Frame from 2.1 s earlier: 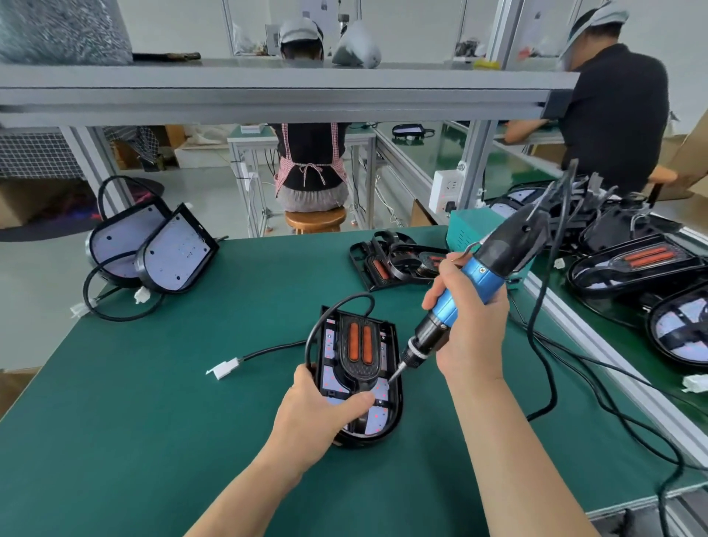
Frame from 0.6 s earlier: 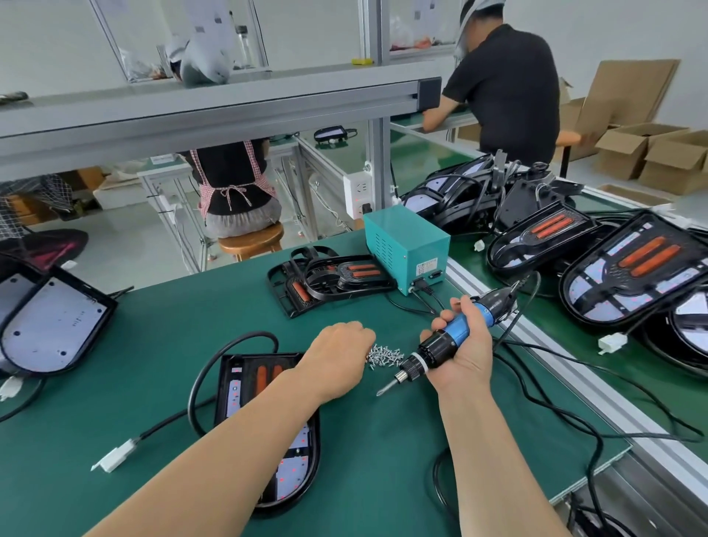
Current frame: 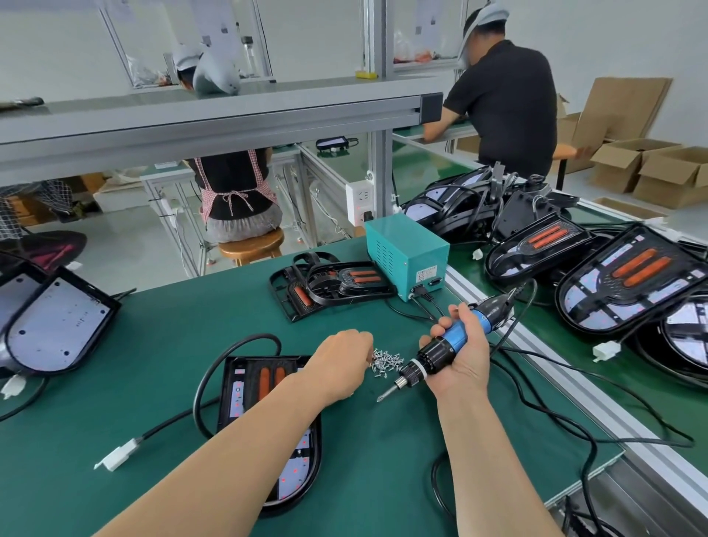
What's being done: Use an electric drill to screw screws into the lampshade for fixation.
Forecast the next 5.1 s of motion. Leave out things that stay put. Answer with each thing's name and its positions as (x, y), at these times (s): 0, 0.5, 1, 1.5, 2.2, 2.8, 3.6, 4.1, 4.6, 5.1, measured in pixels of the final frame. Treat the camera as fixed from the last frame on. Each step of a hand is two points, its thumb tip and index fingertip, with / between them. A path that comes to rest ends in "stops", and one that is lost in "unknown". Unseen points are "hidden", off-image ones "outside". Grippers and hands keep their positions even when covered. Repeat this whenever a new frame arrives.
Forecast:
blue and black electric screwdriver: (456, 337) (455, 336) (416, 307) (377, 315) (356, 320) (305, 324) (302, 318) (287, 329) (282, 328) (306, 308)
small silver screw: hidden (352, 353) (299, 403) (271, 423) (248, 426) (233, 452) (228, 451) (235, 459) (227, 461) (225, 461)
left hand: (356, 354)/(364, 356) (345, 356)/(350, 350) (301, 419)/(307, 401) (268, 432)/(260, 395) (239, 449)/(216, 406) (277, 461)/(241, 464) (271, 467)/(244, 458) (271, 461)/(241, 458) (268, 463)/(238, 457) (239, 466)/(236, 438)
right hand: (454, 302)/(451, 310) (453, 300)/(450, 307) (408, 264)/(409, 277) (363, 273)/(375, 281) (342, 284)/(353, 287) (275, 300)/(293, 304) (277, 291)/(291, 294) (247, 313)/(270, 309) (242, 310)/(262, 308) (274, 283)/(288, 289)

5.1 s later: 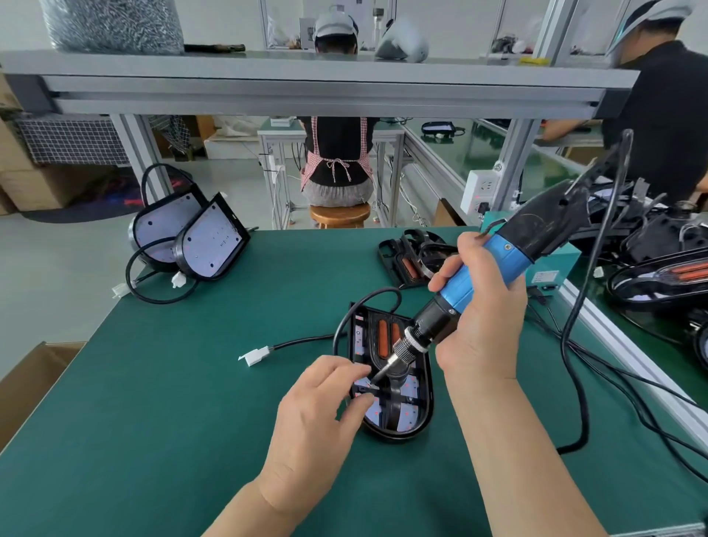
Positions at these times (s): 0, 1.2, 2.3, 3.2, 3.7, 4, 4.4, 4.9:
blue and black electric screwdriver: (482, 271) (499, 277) (486, 282) (448, 281) (439, 284) (434, 285) (417, 287) (457, 279)
left hand: (364, 394)/(369, 369) (384, 391)/(376, 405) (378, 390)/(361, 397) (399, 395)/(361, 395) (395, 396)/(364, 395) (394, 396)/(365, 394) (397, 395)/(361, 396) (400, 399)/(366, 395)
right hand: (458, 241)/(467, 250) (476, 243)/(487, 253) (458, 250)/(470, 258) (421, 257)/(432, 260) (411, 260)/(424, 265) (403, 263)/(415, 266) (379, 276)/(395, 279) (424, 252)/(434, 249)

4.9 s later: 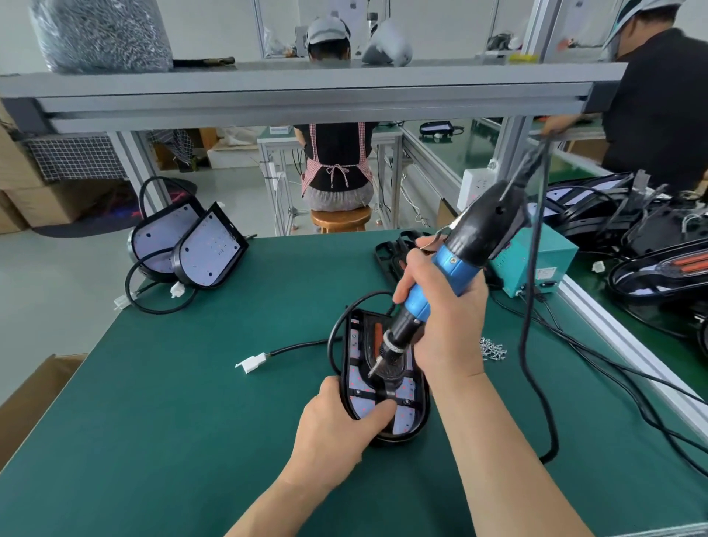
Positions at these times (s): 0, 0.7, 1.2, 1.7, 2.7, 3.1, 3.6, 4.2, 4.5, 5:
blue and black electric screwdriver: (442, 280) (585, 329) (594, 327) (569, 296) (523, 272) (481, 240) (425, 225) (419, 229) (407, 223) (393, 228)
small silver screw: hidden hidden (480, 352) (444, 355) (408, 370) (381, 327) (360, 316) (364, 318) (362, 317) (357, 319)
left hand: (393, 402)/(361, 399) (469, 351)/(460, 346) (472, 352)/(474, 351) (446, 360)/(453, 332) (397, 368)/(412, 337) (354, 369)/(327, 363) (380, 365)/(367, 366) stops
right hand: (409, 255)/(420, 251) (592, 297)/(585, 306) (594, 296)/(587, 306) (565, 258)/(562, 270) (497, 245)/(505, 252) (463, 216)/(474, 225) (412, 211)/(422, 219) (403, 214)/(414, 222) (387, 213)/(399, 212) (372, 226)/(386, 229)

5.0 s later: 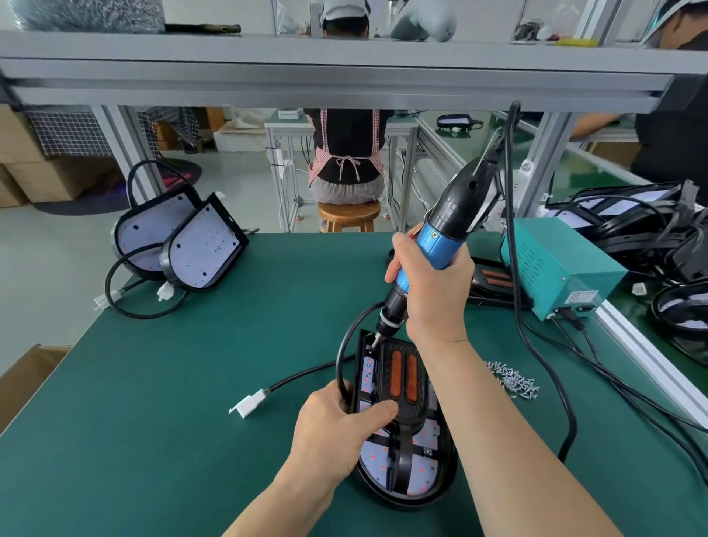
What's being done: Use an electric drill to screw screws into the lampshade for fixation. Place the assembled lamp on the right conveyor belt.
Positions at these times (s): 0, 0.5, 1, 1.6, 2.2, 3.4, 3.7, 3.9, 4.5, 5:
blue and black electric screwdriver: (431, 250) (469, 244) (603, 335) (622, 373) (601, 379) (606, 383) stops
assembled black lamp with orange strips: (404, 415) (403, 415) (404, 419) (405, 415) (394, 410) (462, 387) (574, 364) (672, 346) outside outside
left hand: (395, 407)/(382, 401) (398, 406)/(382, 400) (401, 409)/(389, 394) (377, 420)/(372, 406) (365, 373)/(332, 369) (396, 327)/(422, 359) (388, 361)/(409, 381) (386, 361)/(409, 380) (389, 363)/(415, 383) (390, 365)/(410, 383)
right hand: (394, 237)/(412, 242) (436, 218)/(446, 218) (597, 290)/(595, 306) (601, 347)/(616, 376) (579, 374)/(637, 370) (478, 371)/(462, 361) (587, 356)/(565, 335) (682, 341)/(665, 323) outside outside

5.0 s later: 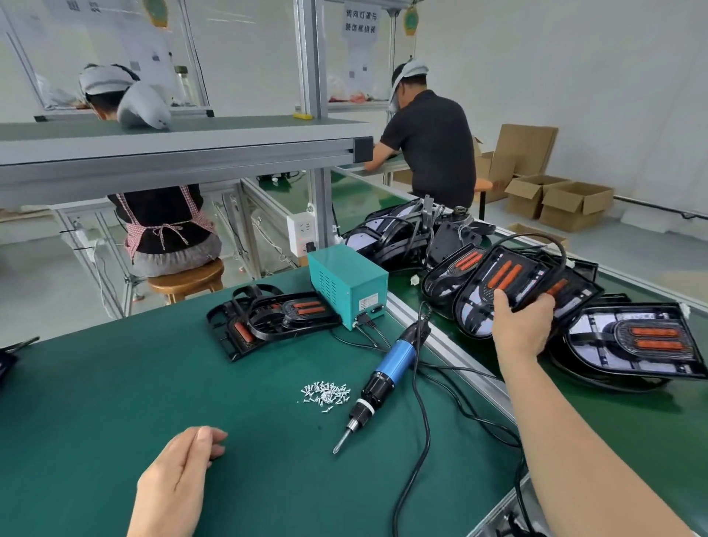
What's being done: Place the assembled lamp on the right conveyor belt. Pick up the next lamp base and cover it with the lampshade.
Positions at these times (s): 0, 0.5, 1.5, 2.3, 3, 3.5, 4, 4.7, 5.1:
assembled black lamp with orange strips: (503, 292) (494, 296) (410, 334) stops
lamp base with white LED board and cable: (6, 363) (6, 363) (6, 363) (6, 363) (6, 363) outside outside (58, 433) (134, 480)
left hand: (204, 434)/(227, 442) (205, 432)/(228, 439) (202, 430)/(226, 441) (189, 424)/(195, 429) outside outside outside (61, 451)/(74, 447) (118, 492)/(121, 507)
right hand: (498, 289)/(529, 300) (502, 291)/(571, 299) (260, 371)/(279, 334) (238, 416)/(222, 401) (223, 421)/(210, 402) (221, 423)/(206, 404) (222, 421)/(207, 404) (234, 405)/(229, 384) (269, 357)/(280, 355)

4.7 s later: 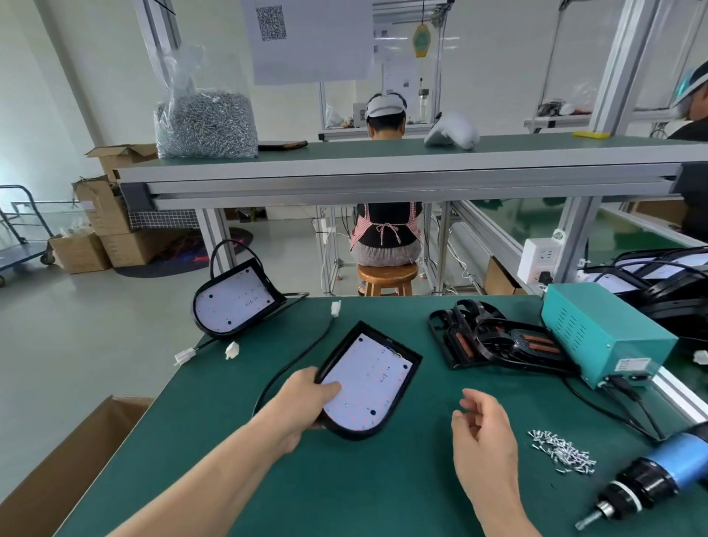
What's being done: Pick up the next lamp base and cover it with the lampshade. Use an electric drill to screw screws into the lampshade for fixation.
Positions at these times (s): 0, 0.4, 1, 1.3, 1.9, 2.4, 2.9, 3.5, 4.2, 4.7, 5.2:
lamp base with white LED board and cable: (366, 380) (399, 440) (428, 463) (434, 463) (444, 476) (444, 483) (441, 476) (450, 485) (459, 491) stops
black lampshade with orange strips: (524, 343) (524, 343) (527, 341) (504, 341) (443, 455) (443, 460) (440, 460) (449, 469) (458, 477) stops
small silver screw: hidden hidden hidden hidden hidden hidden hidden hidden (514, 418) (515, 454) (514, 472)
left hand: (335, 387)/(340, 388) (366, 441)/(361, 453) (392, 433)/(376, 465) (397, 421)/(392, 429) (391, 429)/(403, 427) (417, 440)/(410, 404) (407, 463)/(401, 414) (425, 445)/(398, 420) (511, 418)/(532, 436) (507, 447)/(509, 449) (506, 470)/(509, 475)
right hand: (458, 414)/(458, 392) (496, 383)/(503, 383) (523, 365)/(524, 366) (515, 389)/(514, 386) (496, 473)/(485, 472) (491, 479)/(479, 460) (511, 439)/(499, 434) (530, 422)/(531, 421) (516, 422)/(523, 424) (604, 438)/(597, 448) (644, 439)/(693, 473)

